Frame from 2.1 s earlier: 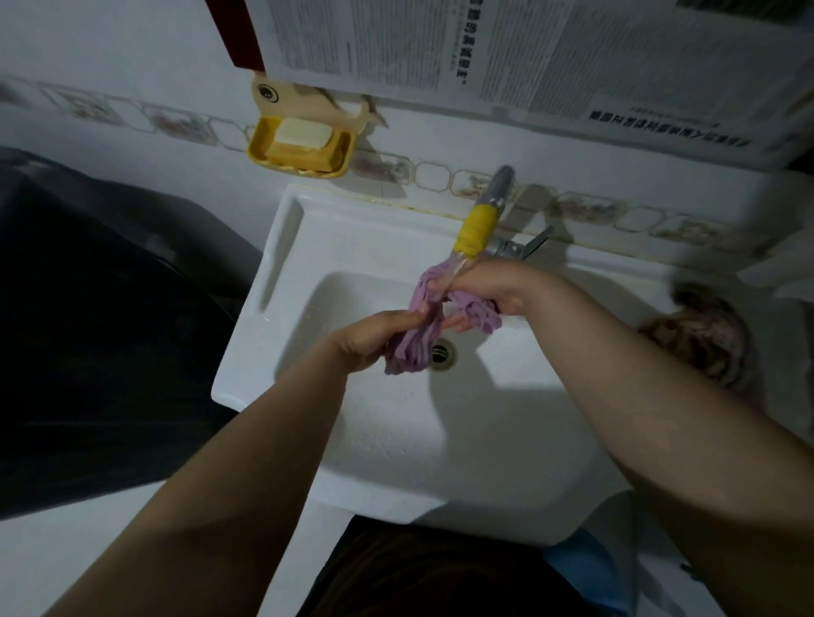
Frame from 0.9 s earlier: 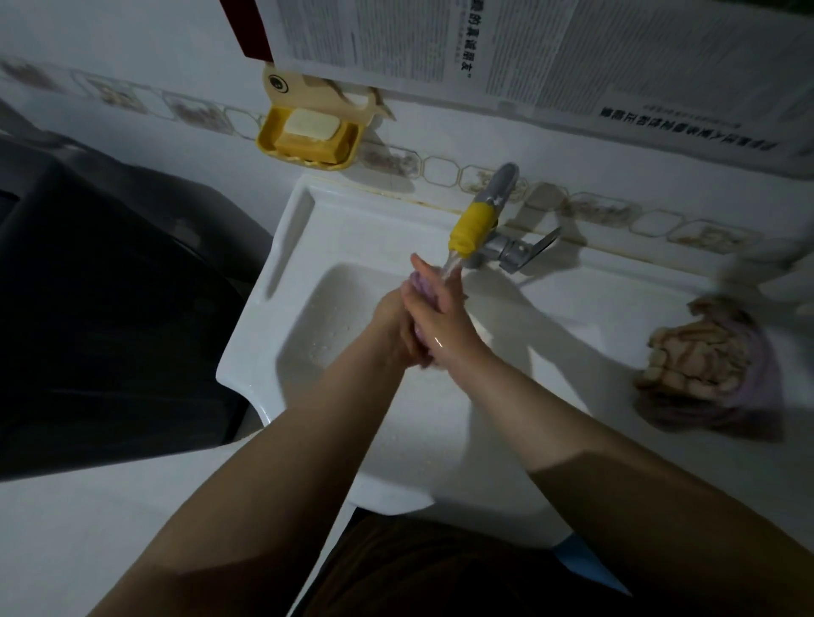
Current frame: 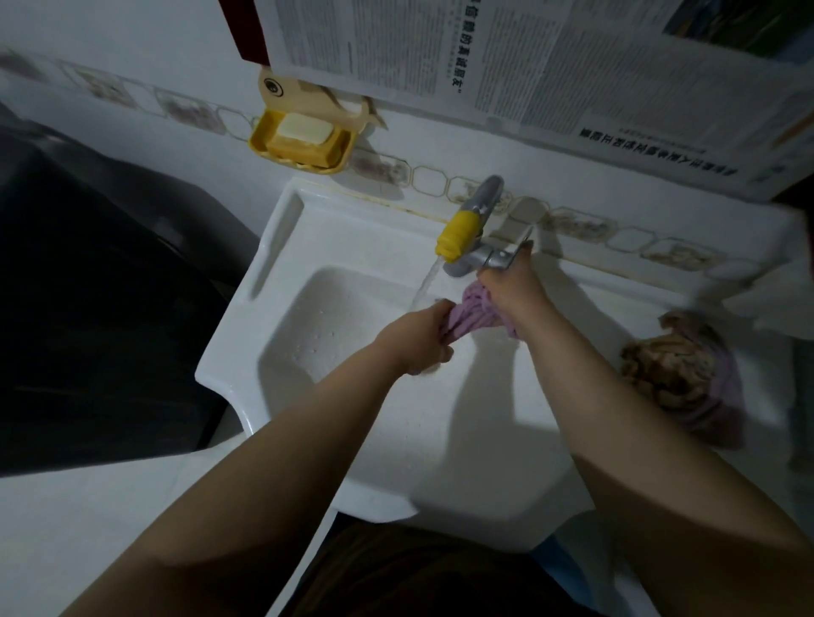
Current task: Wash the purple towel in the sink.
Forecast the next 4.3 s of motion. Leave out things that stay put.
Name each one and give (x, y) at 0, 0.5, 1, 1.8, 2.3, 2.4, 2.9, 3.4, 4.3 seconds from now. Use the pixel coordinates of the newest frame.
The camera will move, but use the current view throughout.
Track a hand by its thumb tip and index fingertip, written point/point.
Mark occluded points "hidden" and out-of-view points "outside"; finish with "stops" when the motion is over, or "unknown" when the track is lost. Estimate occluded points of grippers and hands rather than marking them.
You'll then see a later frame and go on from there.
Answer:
purple towel: (471, 313) (440, 368) (390, 347) (424, 342) (414, 329) (408, 321) (390, 388) (422, 347) (401, 307)
left hand: (451, 351)/(452, 315) (371, 363)/(364, 359) (409, 339)/(435, 358) (426, 341)/(429, 315) (396, 333)/(384, 321) (396, 348)/(378, 350) (422, 418)/(439, 419) (429, 337)/(424, 289) (436, 282)/(428, 260)
right hand: (478, 263)/(514, 242) (470, 361)/(498, 389) (404, 391)/(402, 358) (396, 367)/(414, 363) (406, 343)/(411, 328) (424, 360)/(456, 288) (420, 337)/(398, 324) (415, 358)/(432, 358) (356, 334)/(398, 355)

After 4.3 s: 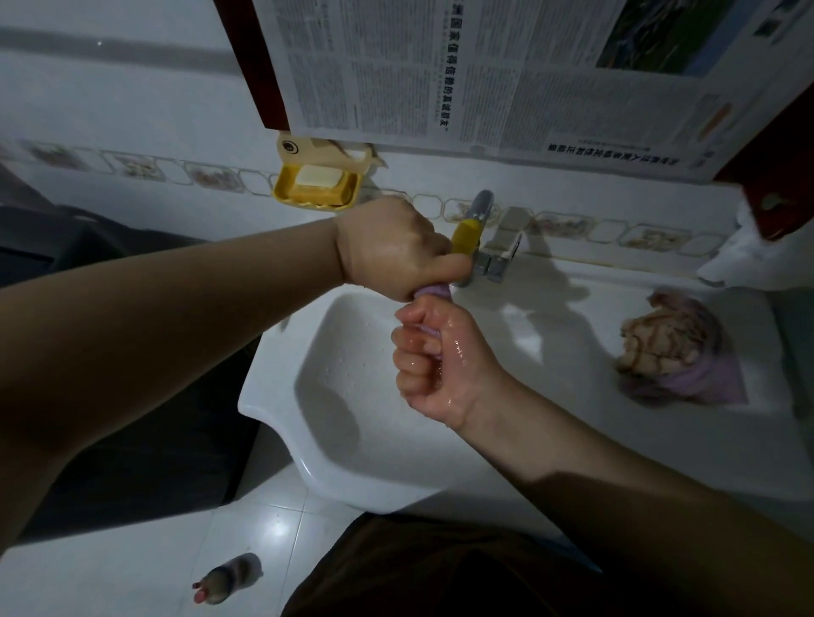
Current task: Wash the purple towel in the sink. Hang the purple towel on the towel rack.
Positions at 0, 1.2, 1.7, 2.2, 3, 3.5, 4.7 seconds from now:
purple towel: (432, 295) (425, 291) (384, 327) (151, 252) outside outside outside
left hand: (456, 273)/(448, 255) (395, 295)/(409, 291) (345, 236)/(353, 260) (140, 180)/(131, 198) outside outside outside
right hand: (400, 322)/(438, 330) (457, 273)/(447, 285) (442, 315)/(436, 295) (197, 253)/(209, 236) outside outside outside

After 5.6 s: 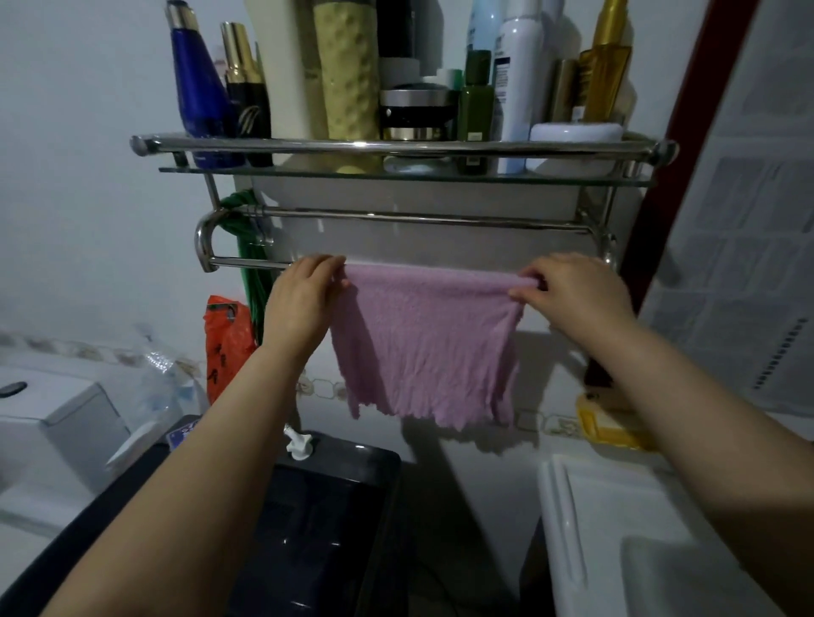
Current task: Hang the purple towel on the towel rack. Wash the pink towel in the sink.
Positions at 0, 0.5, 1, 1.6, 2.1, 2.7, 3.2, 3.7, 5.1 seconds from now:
purple towel: (427, 341) (351, 334) (341, 331) (380, 331) hidden hidden hidden hidden hidden
left hand: (341, 281)/(337, 257) (261, 276)/(260, 252) (321, 271)/(325, 240) (674, 410)/(685, 410) outside outside outside outside outside
right hand: (512, 284)/(521, 271) (436, 274)/(432, 260) (426, 288)/(417, 268) (690, 428)/(677, 422) outside outside outside outside outside

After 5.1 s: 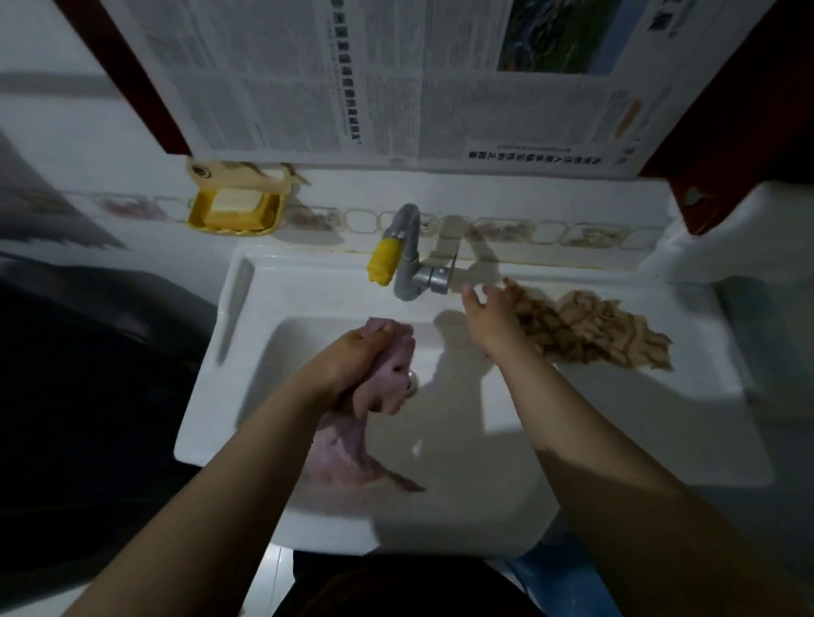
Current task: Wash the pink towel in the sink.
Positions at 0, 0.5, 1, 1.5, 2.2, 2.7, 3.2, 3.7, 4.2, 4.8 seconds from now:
pink towel with stained ends: (369, 401) (387, 360) (373, 344) (380, 349) (383, 349) (383, 350) (374, 356) (366, 360) (381, 360) (367, 356)
left hand: (397, 321)/(414, 342) (358, 291)/(396, 336) (378, 288)/(375, 314) (373, 289)/(384, 309) (375, 289)/(388, 312) (375, 290)/(387, 315) (387, 311)/(393, 327) (356, 342)/(354, 361) (339, 295)/(345, 307) (321, 286)/(353, 308)
right hand: (463, 283)/(480, 287) (451, 252)/(455, 262) (452, 261)/(456, 268) (440, 250)/(455, 264) (454, 256)/(448, 270) (457, 253)/(453, 270) (424, 278)/(413, 300) (401, 326)/(405, 325) (370, 313)/(380, 326) (350, 292)/(357, 317)

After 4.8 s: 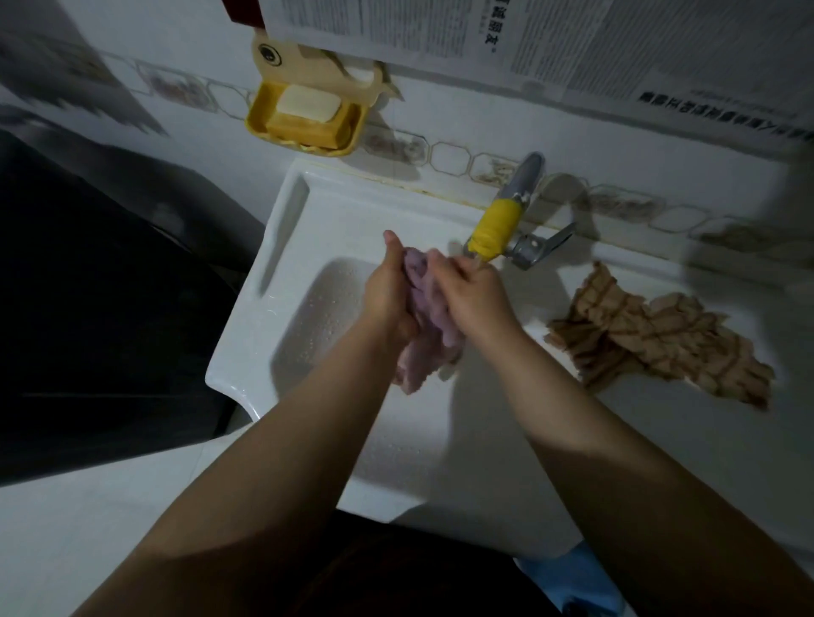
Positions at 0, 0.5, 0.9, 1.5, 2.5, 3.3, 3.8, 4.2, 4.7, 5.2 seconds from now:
pink towel with stained ends: (427, 324) (433, 350) (452, 332) (451, 321) (456, 330) (445, 311) (455, 339) (443, 346) (453, 335) (451, 306)
left hand: (394, 235)/(428, 271) (433, 250)/(450, 272) (446, 262)/(473, 291) (426, 256)/(425, 282) (463, 244)/(477, 305) (387, 224)/(403, 254) (453, 258)/(463, 279) (457, 245)/(470, 269) (460, 249)/(481, 264) (393, 237)/(423, 254)
right hand: (430, 251)/(432, 283) (436, 231)/(432, 256) (457, 237)/(453, 265) (471, 269)/(474, 271) (461, 237)/(465, 263) (490, 262)/(478, 271) (467, 236)/(462, 258) (448, 228)/(447, 250) (465, 226)/(465, 245) (508, 231)/(496, 247)

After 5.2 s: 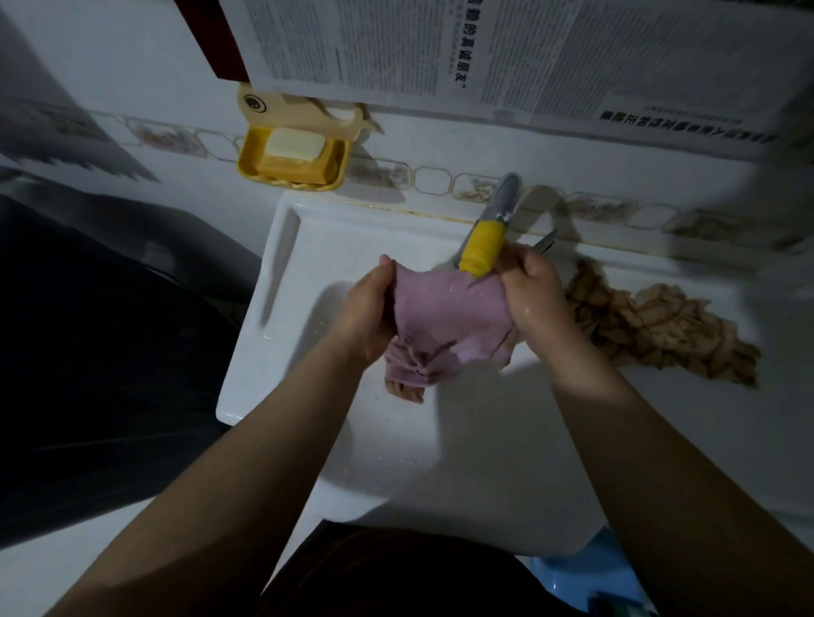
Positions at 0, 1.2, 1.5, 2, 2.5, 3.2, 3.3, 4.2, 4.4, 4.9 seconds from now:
pink towel with stained ends: (448, 321) (435, 321) (457, 363) (457, 340) (451, 337) (434, 315) (423, 314) (438, 338) (433, 325) (417, 344)
left hand: (387, 261)/(416, 273) (395, 250)/(416, 270) (448, 263)/(462, 282) (442, 258)/(470, 289) (444, 264)/(472, 283) (409, 253)/(423, 277) (396, 248)/(415, 271) (447, 258)/(475, 289) (446, 283)/(443, 304) (416, 261)/(431, 281)
right hand: (494, 245)/(485, 262) (467, 287)/(465, 306) (455, 248)/(457, 279) (452, 240)/(452, 259) (455, 246)/(452, 268) (455, 303)/(457, 315) (462, 309)/(460, 316) (445, 241)/(442, 258) (470, 272)/(470, 271) (412, 258)/(426, 294)

